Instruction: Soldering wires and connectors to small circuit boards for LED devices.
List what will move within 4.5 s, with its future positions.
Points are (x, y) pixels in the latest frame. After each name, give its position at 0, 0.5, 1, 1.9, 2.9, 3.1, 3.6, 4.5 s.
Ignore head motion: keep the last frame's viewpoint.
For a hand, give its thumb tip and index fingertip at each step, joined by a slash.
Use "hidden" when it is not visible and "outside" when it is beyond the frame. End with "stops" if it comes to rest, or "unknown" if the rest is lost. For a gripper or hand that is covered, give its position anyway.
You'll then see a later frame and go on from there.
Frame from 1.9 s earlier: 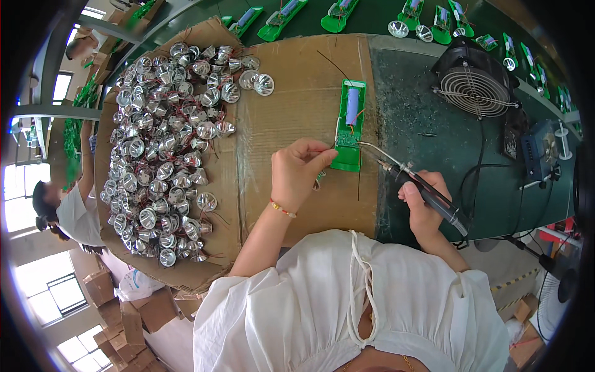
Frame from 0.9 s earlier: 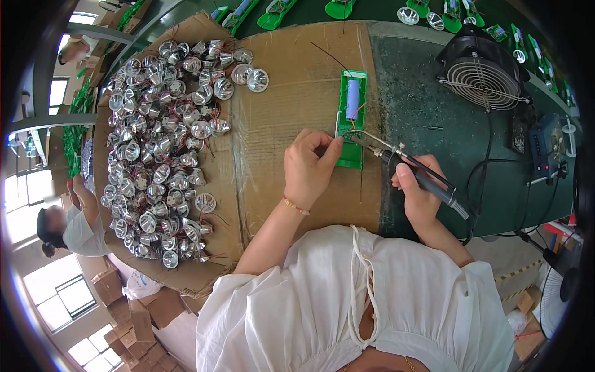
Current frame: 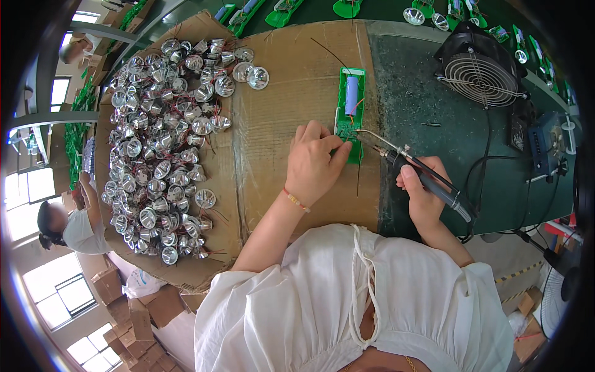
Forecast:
soldering iron with solder feeder: (426, 179) (431, 182) (434, 179) (439, 174) (435, 177) (441, 170) (445, 178) (417, 168)
green housing with circuit board and battery: (350, 115) (352, 115) (350, 115) (339, 104) outside outside stops
green housing with circuit board and battery: (349, 6) (349, 6) (349, 6) (349, 6) (372, 16) (347, 108) stops
silver LED reflector with wires: (258, 77) (258, 77) (258, 77) (258, 77) (258, 77) (258, 77) (256, 84) (333, 169)
left hand: (347, 145)/(340, 145) (347, 142)/(341, 143) (345, 143)/(340, 145) (334, 132)/(311, 135) (353, 22)/(349, 18) (330, 133)/(317, 128) (246, 79)/(242, 76) (338, 132)/(332, 138)

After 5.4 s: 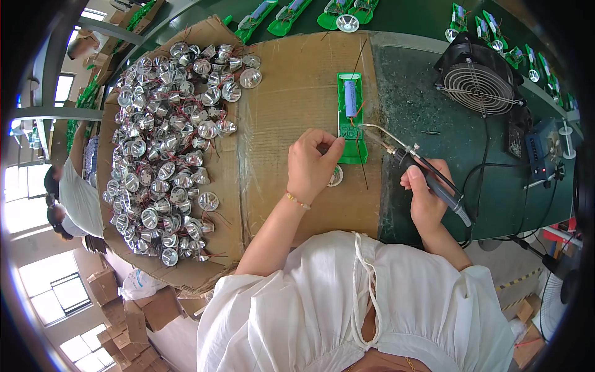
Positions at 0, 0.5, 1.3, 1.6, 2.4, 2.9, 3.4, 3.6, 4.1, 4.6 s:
green housing with circuit board and battery: (351, 117) (351, 117) (351, 117) (351, 117) (351, 117) (351, 117) (346, 117) (347, 116) (422, 44) (449, 23)
green housing with circuit board and battery: (336, 11) (336, 11) (336, 11) (336, 11) (336, 11) (336, 11) (336, 11) (336, 11) (336, 11) (374, 10)
silver LED reflector with wires: (334, 176) (334, 176) (333, 177) hidden hidden hidden hidden hidden (395, 70) (424, 32)
left hand: (340, 141)/(333, 146) (339, 139)/(332, 145) (338, 138)/(331, 143) (330, 160)/(320, 155) (339, 143)/(334, 146) (339, 141)/(334, 145) (336, 140)/(331, 145) (330, 140)/(325, 143) (392, 51)/(386, 53) (354, 25)/(346, 31)
right hand: (412, 166)/(415, 164) (401, 167)/(406, 164) (412, 170)/(415, 167) (416, 171)/(419, 168) (397, 167)/(402, 164) (411, 168)/(416, 166) (415, 171)/(420, 168) (425, 171)/(427, 168) (416, 168)/(422, 165) (411, 170)/(417, 166)

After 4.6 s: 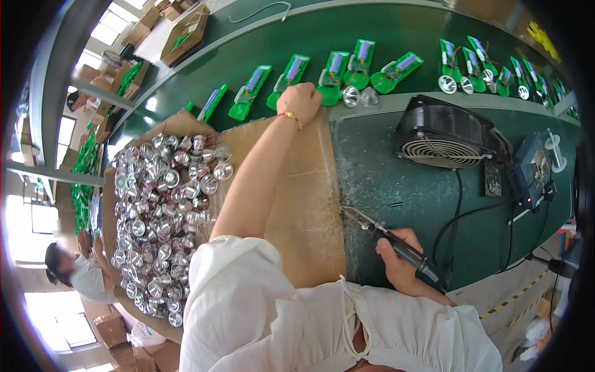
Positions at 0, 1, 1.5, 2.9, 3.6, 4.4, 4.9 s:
soldering iron with solder feeder: (403, 249) (413, 241) (393, 260) (393, 258) (390, 259) (384, 245) (384, 242)
green housing with circuit board and battery: (332, 77) (314, 201) stops
silver LED reflector with wires: hidden (202, 225) (280, 268) hidden (279, 262) hidden hidden
silver LED reflector with wires: (223, 171) (225, 201) (243, 225) stops
left hand: (318, 93)/(312, 99) (196, 203)/(199, 203) (300, 232)/(298, 229) (311, 218)/(304, 221) (307, 240)/(306, 233) (311, 222)/(306, 223) (310, 222)/(307, 225)
right hand: (379, 239)/(386, 235) (393, 229)/(398, 226) (372, 253)/(379, 245) (374, 246)/(380, 242) (368, 251)/(376, 244) (360, 237)/(367, 234) (358, 233)/(365, 232)

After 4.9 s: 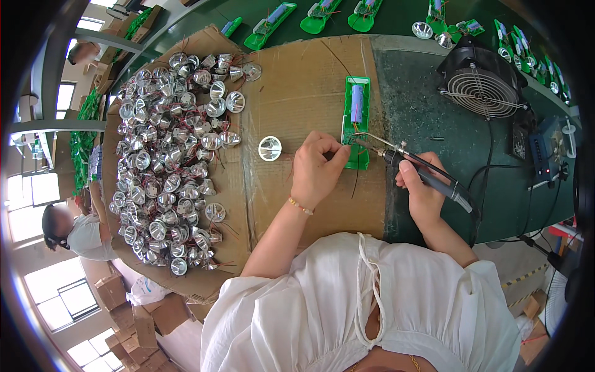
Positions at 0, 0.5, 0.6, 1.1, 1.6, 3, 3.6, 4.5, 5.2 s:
soldering iron with solder feeder: (427, 174) (426, 175) (429, 176) (445, 187) (446, 182) (451, 184) (443, 189) (420, 174) (431, 183)
green housing with circuit board and battery: (356, 123) (356, 123) (356, 123) (356, 121) (410, 53) (431, 13) stops
silver LED reflector with wires: hidden hidden hidden hidden (406, 97) (420, 20) stops
silver LED reflector with wires: (270, 148) (270, 148) (270, 148) (270, 148) hidden (284, 137) (299, 146) hidden hidden
left hand: (346, 148)/(341, 152) (348, 147)/(343, 151) (348, 147)/(343, 151) (343, 145)/(337, 149) (383, 75)/(378, 78) (300, 150)/(298, 142) (314, 142)/(311, 138) (338, 141)/(331, 146) (337, 140)/(329, 146)
right hand: (402, 160)/(406, 162) (405, 163)/(408, 162) (409, 163)/(412, 163) (430, 171)/(432, 169) (427, 168)/(431, 167) (435, 166)/(436, 164) (424, 176)/(427, 172) (395, 161)/(401, 161) (409, 169)/(414, 166)

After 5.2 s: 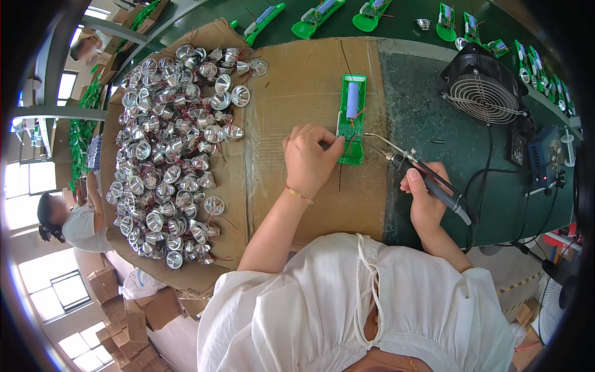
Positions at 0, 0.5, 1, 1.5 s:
left hand: (339, 139)/(331, 145) (340, 154)/(337, 148) (343, 143)/(338, 143) (343, 144)/(338, 146)

